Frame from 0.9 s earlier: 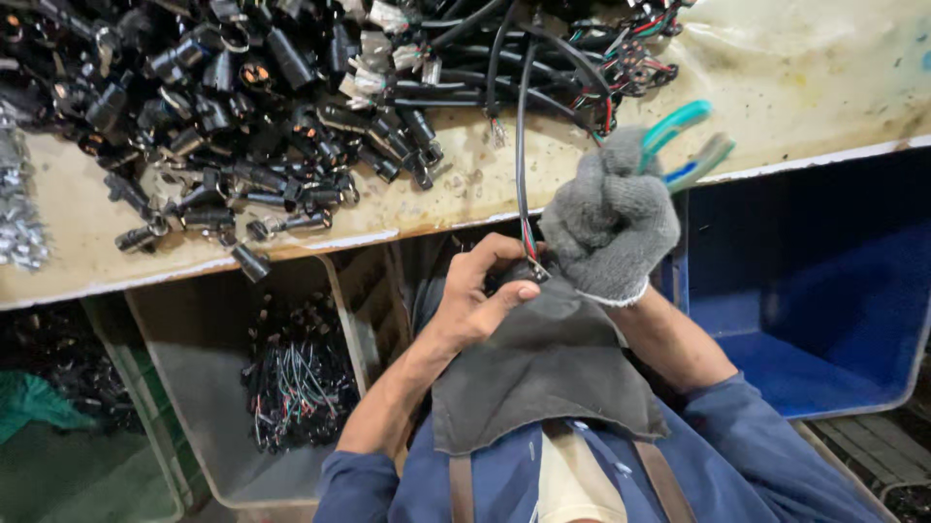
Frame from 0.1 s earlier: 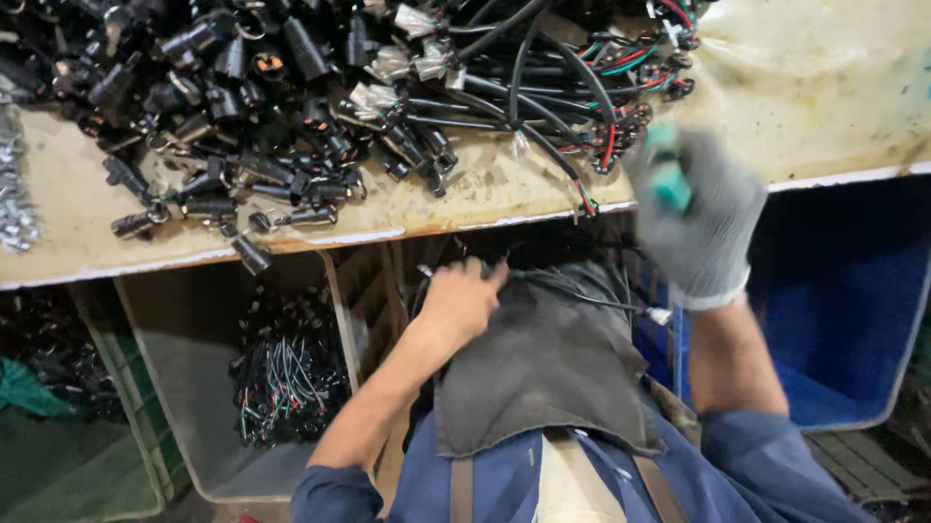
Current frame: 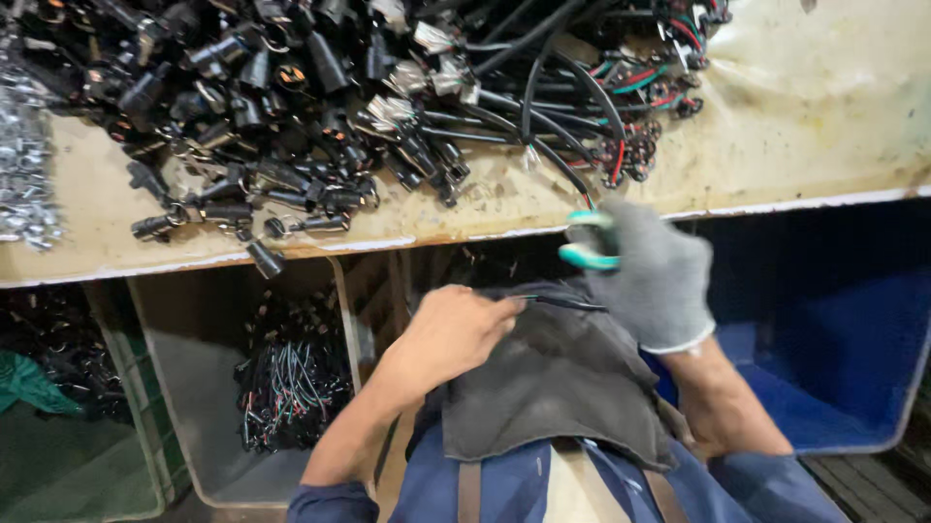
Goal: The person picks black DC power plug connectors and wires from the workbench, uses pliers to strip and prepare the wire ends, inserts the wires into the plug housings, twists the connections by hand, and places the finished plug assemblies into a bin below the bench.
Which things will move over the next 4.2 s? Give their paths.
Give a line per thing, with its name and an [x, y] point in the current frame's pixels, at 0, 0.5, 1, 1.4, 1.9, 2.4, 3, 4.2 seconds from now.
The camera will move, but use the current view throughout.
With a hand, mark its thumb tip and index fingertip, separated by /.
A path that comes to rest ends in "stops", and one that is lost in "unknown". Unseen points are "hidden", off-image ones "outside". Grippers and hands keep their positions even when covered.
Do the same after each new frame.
teal-handled pliers: [594, 241] [607, 204] [580, 336] [642, 260] [676, 275] [606, 137] [784, 177] [585, 197]
black plug with attached cable: [550, 301] [561, 283] hidden hidden hidden hidden hidden hidden
black cylindrical plug housing: [439, 183] [439, 183] [516, 274] [519, 278] [525, 285] [526, 338] hidden hidden
black cable with red and green wires: [559, 164] [562, 139] [530, 185] [528, 190] [516, 189] [500, 212] [589, 284] hidden
left hand: [499, 310]/[508, 287] [443, 164]/[406, 149] [521, 280]/[533, 254] [541, 289]/[532, 256] [548, 296]/[545, 263] [545, 348]/[548, 279] [526, 251]/[525, 224] [526, 278]/[531, 272]
right hand: [591, 220]/[610, 200] [602, 209]/[614, 175] [555, 300]/[549, 290] [560, 262]/[570, 255] [607, 271]/[613, 273] [547, 154]/[556, 145] [689, 139]/[701, 141] [595, 191]/[608, 175]

